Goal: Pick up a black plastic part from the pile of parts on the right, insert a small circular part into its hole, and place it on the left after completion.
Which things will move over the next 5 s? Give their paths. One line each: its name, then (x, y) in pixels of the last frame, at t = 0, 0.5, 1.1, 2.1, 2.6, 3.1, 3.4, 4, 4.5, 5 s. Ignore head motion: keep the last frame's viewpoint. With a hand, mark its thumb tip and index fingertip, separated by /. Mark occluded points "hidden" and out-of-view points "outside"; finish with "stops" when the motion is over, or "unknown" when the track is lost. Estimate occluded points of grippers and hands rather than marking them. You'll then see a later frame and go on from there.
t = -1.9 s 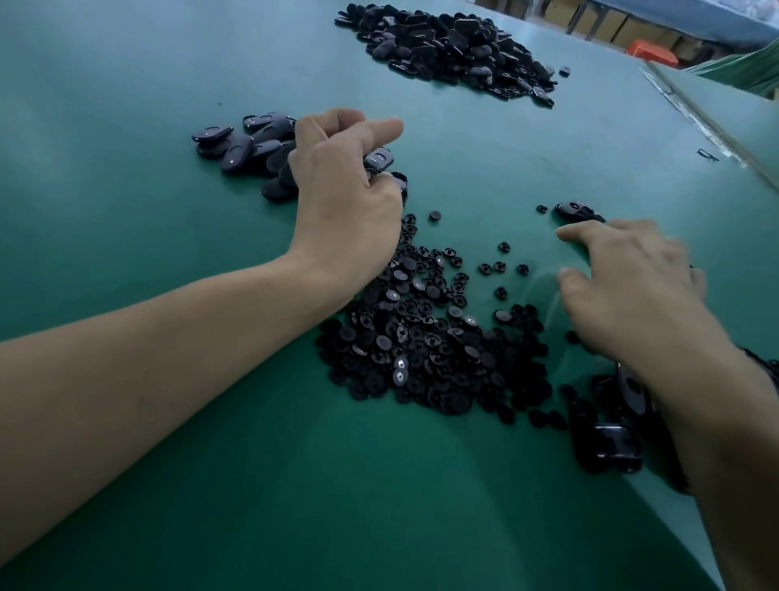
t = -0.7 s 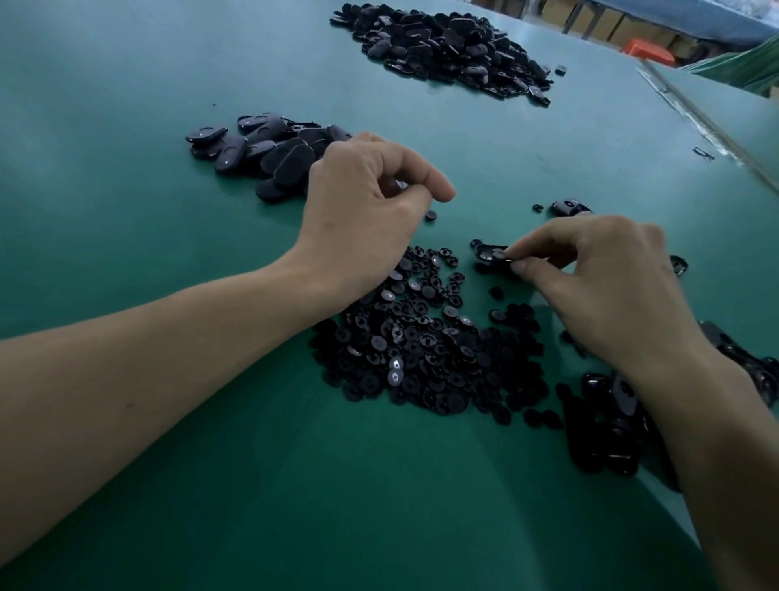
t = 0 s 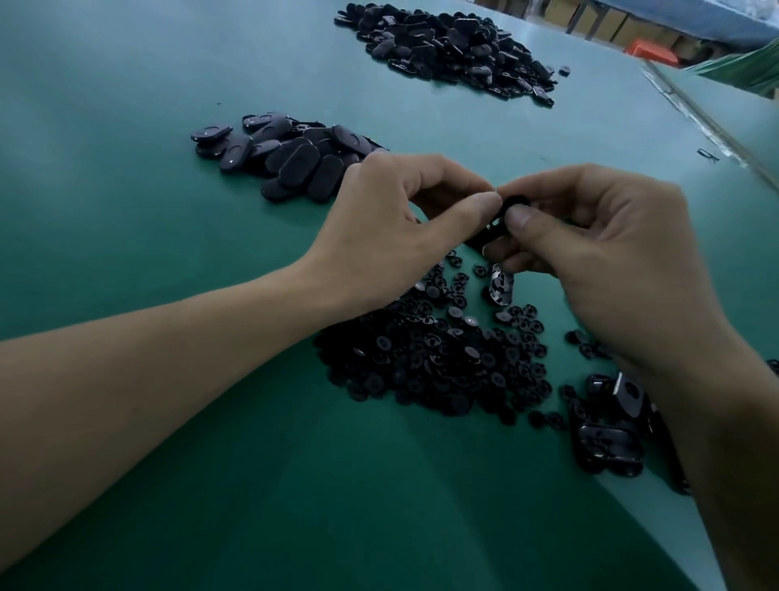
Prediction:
black oval plastic shell: (499, 219) (506, 209) (515, 200) (504, 214) (502, 218) (498, 212) (489, 203) (482, 206) (467, 181) (471, 188)
left hand: (487, 197)/(489, 195) (498, 220)/(492, 222) (497, 222)/(485, 230) (500, 244)/(490, 222) (486, 237)/(489, 220) (492, 251)/(483, 201) (488, 218)/(480, 173) (479, 208)/(482, 167) (460, 187)/(481, 150) (466, 192)/(478, 175)
right hand: (506, 211)/(498, 193) (505, 207)/(509, 203) (508, 196)/(505, 208) (504, 200)/(511, 191) (512, 202)/(515, 203) (519, 197)/(519, 176) (505, 209)/(513, 205) (489, 233)/(497, 225) (448, 295)/(459, 297) (453, 287)/(466, 294)

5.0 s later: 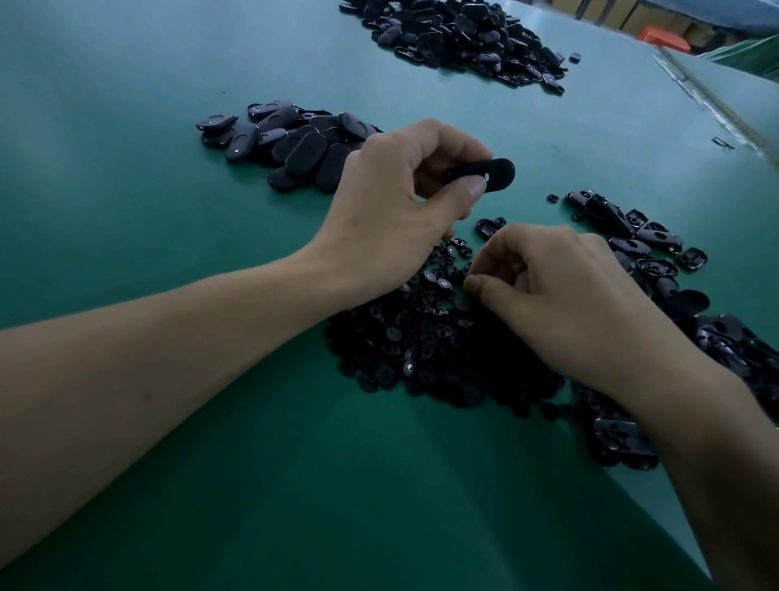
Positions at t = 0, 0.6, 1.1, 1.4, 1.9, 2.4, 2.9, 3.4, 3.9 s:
black oval plastic shell: (482, 175) (484, 185) (486, 187) (485, 186) (477, 176) (475, 175) (483, 192) (491, 202) (488, 199)
small round black button: hidden hidden hidden (468, 293) (481, 235) (512, 204) (530, 185) (510, 194) (509, 195)
left hand: (477, 180)/(489, 162) (493, 190)/(499, 173) (488, 192)/(495, 153) (487, 190)/(503, 168) (481, 184)/(487, 143) (482, 196)/(477, 166) (493, 208)/(486, 166) (497, 232)/(485, 181) (503, 234)/(492, 175)
right hand: (463, 277)/(476, 284) (456, 278)/(475, 279) (458, 278)/(475, 280) (458, 275)/(480, 290) (473, 228)/(481, 240) (501, 207)/(514, 186) (521, 186)/(533, 164) (506, 196)/(516, 187) (505, 198)/(513, 190)

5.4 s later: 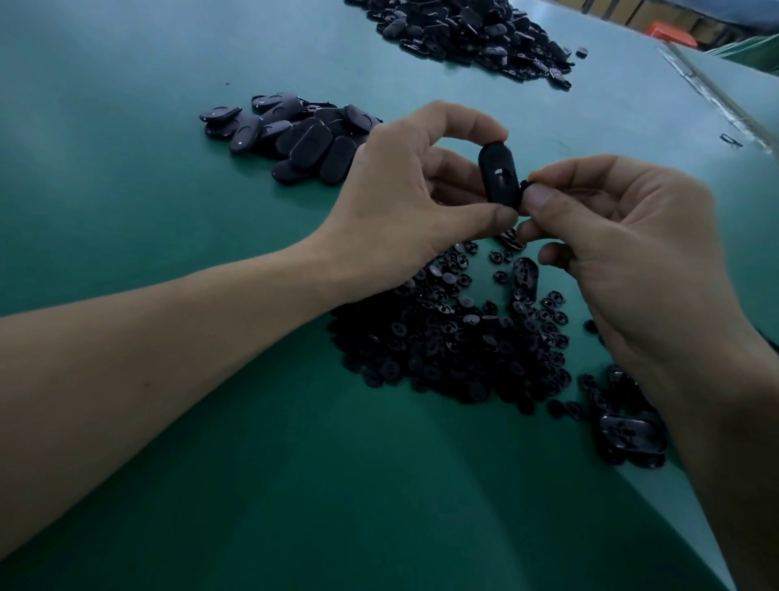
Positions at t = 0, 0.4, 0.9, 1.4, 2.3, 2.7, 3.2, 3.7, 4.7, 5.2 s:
black oval plastic shell: (499, 175) (496, 189) (504, 195) (506, 198) (490, 200) (484, 188) (486, 187) (499, 195) (494, 218) (386, 125)
small round black button: (526, 186) (535, 191) (535, 178) (523, 201) (511, 206) (497, 198) hidden hidden hidden hidden
left hand: (507, 228)/(497, 149) (498, 201)/(471, 176) (489, 186)/(486, 179) (488, 216)/(492, 187) (499, 221)/(504, 188) (496, 209)/(493, 177) (490, 200)/(486, 178) (497, 215)/(504, 184) (488, 235)/(489, 200) (412, 147)/(404, 113)
right hand: (522, 186)/(529, 180) (532, 191)/(540, 186) (532, 175)/(540, 167) (514, 195)/(532, 180) (501, 207)/(518, 199) (491, 197)/(495, 195) (486, 197)/(482, 212) (500, 204)/(495, 166) (500, 227)/(495, 221) (542, 244)/(531, 203)

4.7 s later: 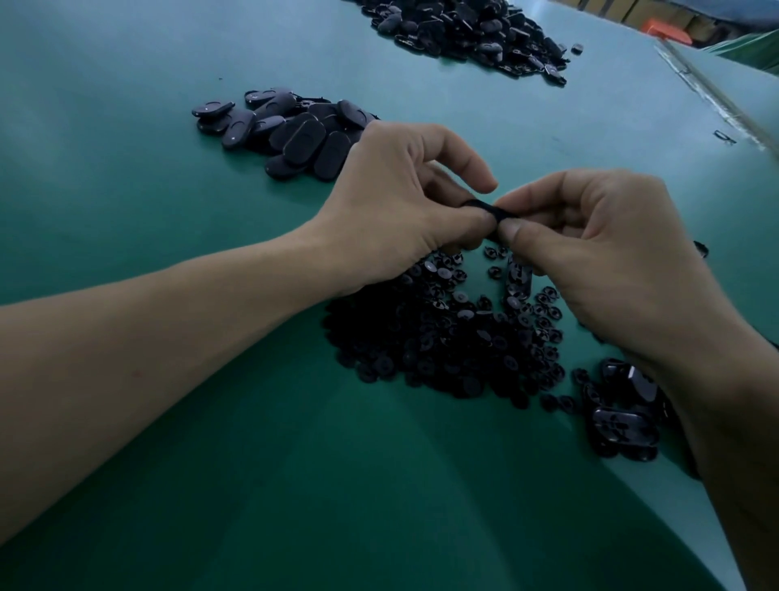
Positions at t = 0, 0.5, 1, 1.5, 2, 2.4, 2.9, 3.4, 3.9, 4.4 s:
black oval plastic shell: (488, 212) (380, 120) (380, 135) hidden hidden hidden hidden hidden hidden hidden
black oval plastic shell: (499, 230) (499, 230) (491, 243) (484, 215) (475, 173) (474, 171) (443, 167) (473, 160) (475, 163) (487, 172)
small round black button: hidden hidden hidden hidden hidden hidden hidden (463, 271) (500, 210) (509, 200)
left hand: (483, 230)/(484, 194) (406, 141)/(398, 107) (416, 156)/(423, 124) (495, 166)/(478, 161) (473, 182)/(473, 149) (460, 154)/(480, 138) (450, 141)/(471, 111) (482, 176)/(471, 125) (475, 190)/(477, 147) (483, 193)/(485, 155)
right hand: (494, 222)/(490, 215) (537, 240)/(525, 198) (503, 242)/(495, 240) (488, 216)/(492, 207) (499, 219)/(504, 202) (469, 250)/(482, 247) (456, 271)/(454, 271) (457, 266)/(470, 274) (490, 210)/(496, 203) (495, 203)/(496, 188)

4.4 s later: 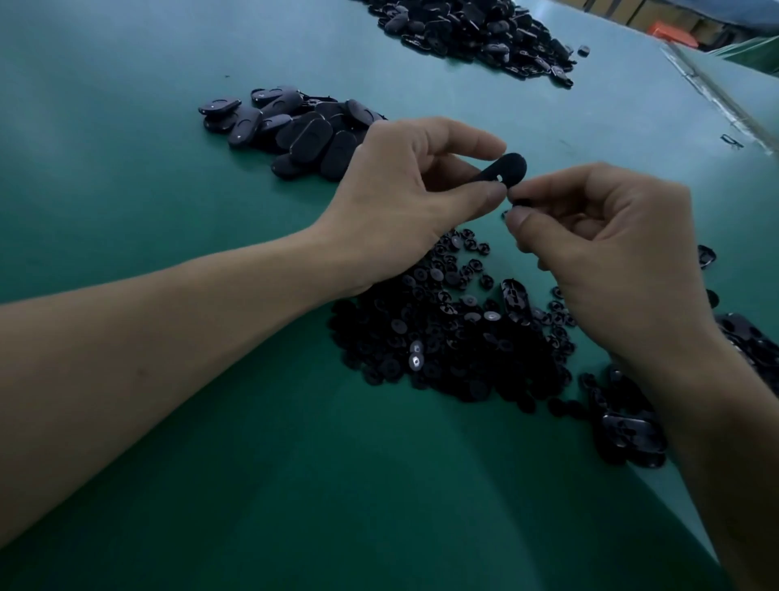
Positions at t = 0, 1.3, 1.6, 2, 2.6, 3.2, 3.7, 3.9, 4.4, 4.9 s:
black oval plastic shell: (500, 174) (504, 194) (503, 193) (503, 196) (506, 198) (506, 198) (504, 195) (501, 193) (490, 186) (505, 192)
left hand: (493, 195)/(496, 157) (499, 186)/(492, 175) (501, 204)/(491, 186) (484, 215)/(494, 188) (493, 216)/(497, 191) (496, 219)/(497, 193) (495, 224)/(495, 194) (495, 219)/(492, 190) (493, 204)/(486, 167) (493, 207)/(490, 161)
right hand: (506, 205)/(508, 190) (517, 191)/(528, 181) (508, 204)/(518, 194) (517, 199)/(513, 189) (518, 194)/(521, 194) (521, 201)/(519, 196) (516, 190)/(521, 186) (513, 190)/(517, 182) (510, 189)/(506, 169) (513, 199)/(513, 178)

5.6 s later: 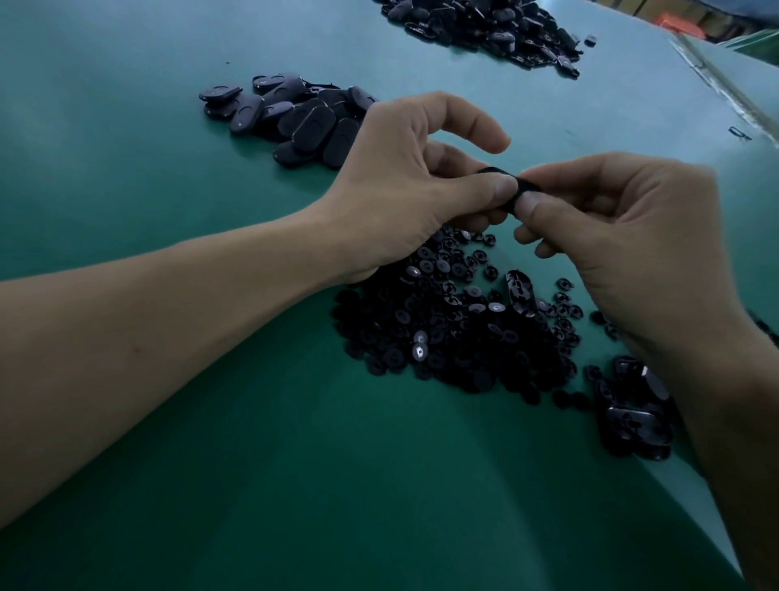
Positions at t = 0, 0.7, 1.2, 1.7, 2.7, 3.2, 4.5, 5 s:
black oval plastic shell: (511, 188) (506, 179) (517, 184) (513, 185) (522, 192) (514, 197) (494, 209) hidden
left hand: (504, 191)/(494, 156) (503, 197)/(502, 175) (501, 198)/(506, 179) (498, 202)/(507, 184) (505, 200)/(505, 150) (502, 213)/(507, 172) (484, 190)/(498, 177) (457, 173)/(479, 160)
right hand: (516, 192)/(521, 172) (507, 189)/(519, 181) (515, 181)/(527, 168) (519, 182)/(527, 178) (518, 190)/(527, 171) (513, 194)/(524, 191) (553, 189)/(546, 182) (486, 274)/(506, 258)

